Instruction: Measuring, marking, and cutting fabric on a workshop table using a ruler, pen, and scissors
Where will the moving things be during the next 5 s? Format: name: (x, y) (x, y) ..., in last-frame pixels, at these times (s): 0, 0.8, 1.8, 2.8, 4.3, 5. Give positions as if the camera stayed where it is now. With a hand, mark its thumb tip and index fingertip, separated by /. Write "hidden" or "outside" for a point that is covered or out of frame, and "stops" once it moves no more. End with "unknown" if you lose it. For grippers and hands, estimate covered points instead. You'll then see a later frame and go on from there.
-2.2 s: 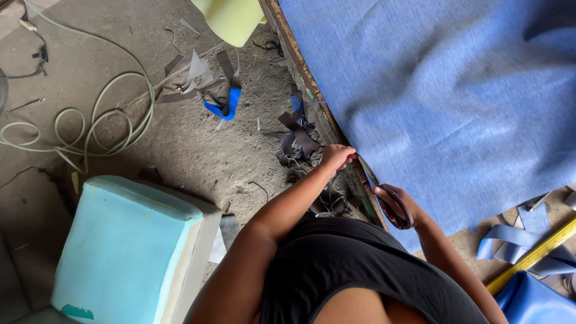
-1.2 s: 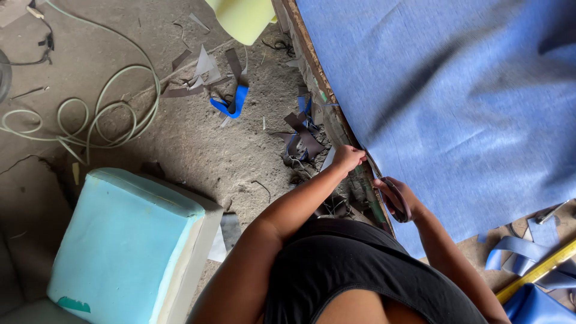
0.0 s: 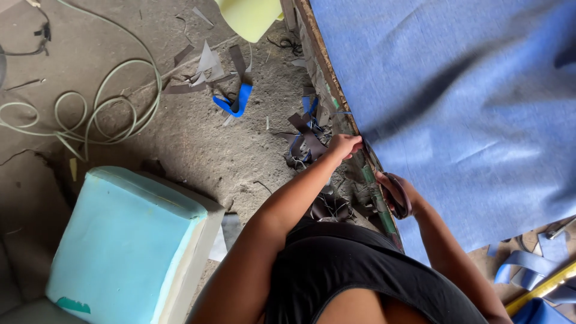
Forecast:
large scissors with dark handles: (385, 180) (387, 187) (376, 154) (360, 118) (342, 69) (325, 18)
large light-blue fabric sheet: (459, 106) (464, 118) (420, 33) stops
thin blue fabric trimming: hidden hidden hidden hidden (337, 96) (320, 57)
left hand: (361, 137)/(360, 141) (367, 143)/(364, 146) (371, 147)/(367, 153) (360, 146)/(357, 149) (340, 109)/(339, 109) (325, 116)/(325, 115)
right hand: (376, 172)/(376, 187) (375, 177)/(376, 191) (364, 143)/(368, 159) (351, 106)/(354, 125) (330, 53)/(334, 75) (311, 1)/(320, 28)

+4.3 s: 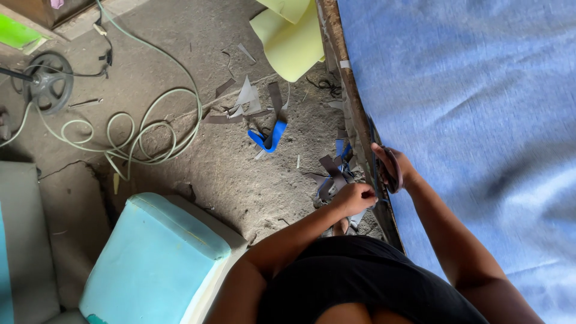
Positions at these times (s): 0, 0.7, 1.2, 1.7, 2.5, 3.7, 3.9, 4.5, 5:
large scissors with dark handles: (384, 157) (372, 105) (363, 75) (360, 59) (442, 277) outside outside outside outside
large light-blue fabric sheet: (477, 140) (477, 140) (477, 140) (477, 140) (477, 140) (511, 234) (518, 239) (519, 243) (531, 244)
thin blue fabric trimming: (377, 184) (364, 151) (340, 147) (307, 236) hidden hidden hidden hidden hidden
left hand: (379, 200)/(377, 197) (363, 215)/(362, 211) (327, 224)/(326, 224) (302, 249)/(305, 246) (336, 284)/(333, 276) outside outside outside outside
right hand: (374, 143)/(375, 160) (360, 91)/(365, 111) (350, 57)/(355, 81) (346, 39)/(350, 65) (431, 268)/(435, 270) outside outside outside outside

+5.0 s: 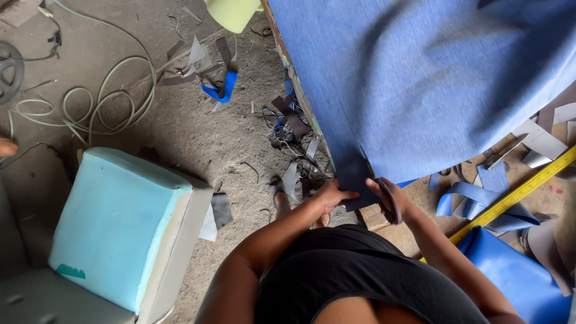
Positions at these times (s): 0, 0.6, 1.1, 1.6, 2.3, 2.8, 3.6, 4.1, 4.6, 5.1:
large scissors with dark handles: (380, 186) (361, 149) (341, 101) (325, 63) (305, 32) (309, 41) (295, 8) outside outside outside
large light-blue fabric sheet: (419, 81) (425, 50) stops
long blue fabric strip: (353, 184) (348, 172) (318, 152) (291, 136) (248, 116) (276, 41) (277, 38) (261, 16) outside outside
left hand: (364, 194)/(357, 183) (356, 198)/(351, 188) (317, 196)/(319, 185) (275, 194)/(283, 184) (204, 187)/(212, 180) (264, 41)/(262, 28) (286, 35)/(282, 35) (267, 28)/(261, 27) (234, 16)/(229, 16) (173, 7)/(169, 11)
right hand: (368, 177)/(374, 189) (348, 136)/(354, 155) (325, 88)/(334, 107) (309, 47)/(321, 68) (292, 16)/(302, 39) (297, 27)/(306, 49) (278, 15)/(291, 24) outside outside outside

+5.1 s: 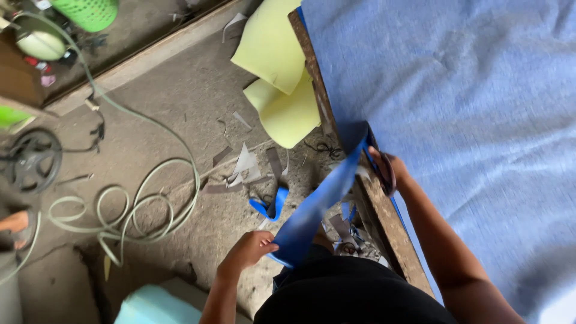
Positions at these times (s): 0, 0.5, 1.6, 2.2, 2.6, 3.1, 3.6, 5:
large scissors with dark handles: (381, 162) (384, 169) (363, 109) (345, 62) (337, 36) outside (320, 122) (459, 219)
long blue fabric strip: (315, 205) (318, 147) (332, 124) (317, 110) (308, 111) (288, 104) (292, 146) (453, 110)
left hand: (279, 247)/(273, 250) (370, 149)/(366, 145) (335, 136)/(328, 133) (315, 133)/(303, 133) (305, 137)/(297, 138) (285, 149)/(276, 151) (304, 134)/(307, 129) outside
right hand: (373, 179)/(370, 148) (373, 154)/(374, 171) (350, 94)/(354, 113) (333, 48)/(341, 67) (324, 21)/(334, 44) outside/(323, 5) (310, 146)/(306, 126) (443, 212)/(470, 217)

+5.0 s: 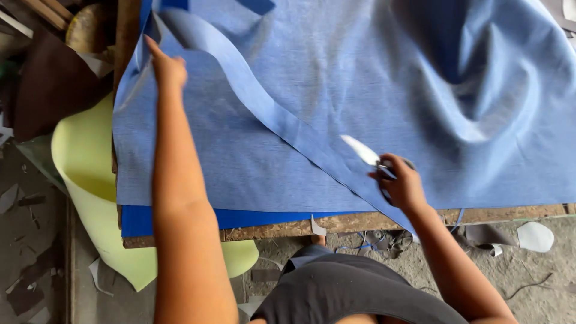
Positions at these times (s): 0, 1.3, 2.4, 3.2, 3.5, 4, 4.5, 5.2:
large scissors with dark handles: (380, 165) (436, 246) (517, 268) (505, 118) (498, 42) (403, 230) (422, 263) (405, 192)
long blue fabric strip: (279, 121) (346, 214) (382, 251) (363, 145) (315, 81) (350, 150) (391, 168) (389, 64)
left hand: (179, 58)/(144, 32) (369, 231)/(361, 225) (366, 242)/(365, 242) (269, 92)/(266, 89) (312, 157)/(313, 154) (365, 220)/(363, 214) (356, 138)/(353, 133) (354, 42)/(341, 15)
right hand: (370, 173)/(380, 156) (428, 262)/(423, 245) (503, 287)/(489, 260) unknown

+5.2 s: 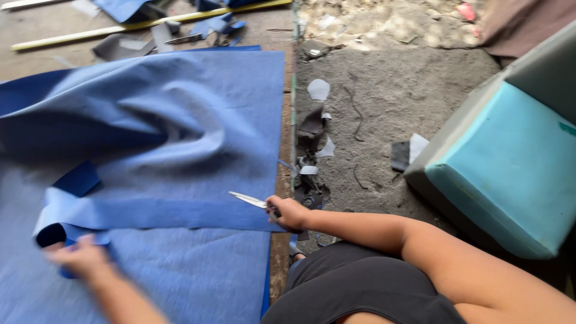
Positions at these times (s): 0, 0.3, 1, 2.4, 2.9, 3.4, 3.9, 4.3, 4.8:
large scissors with dark handles: (263, 206) (275, 192) (293, 175) (323, 187) (315, 178) (317, 190) (317, 195) (315, 195) (307, 198)
long blue fabric strip: (121, 214) (135, 218) (135, 218) (219, 222) (223, 218) (220, 223) (222, 226) (234, 224) (243, 226)
left hand: (89, 229)/(46, 245) (224, 241)/(210, 243) (270, 217)/(250, 225) (267, 218)/(259, 222) (322, 204)/(306, 207) (292, 208)/(280, 214) (306, 208)/(292, 216) (321, 206)/(303, 213) (342, 210)/(322, 213)
right hand: (267, 221)/(267, 205) (269, 205)/(270, 190) (287, 192)/(282, 179) (338, 200)/(324, 196) (311, 194)/(307, 190) (307, 201)/(312, 199) (307, 207)/(315, 205) (303, 207)/(309, 205) (296, 210)/(303, 206)

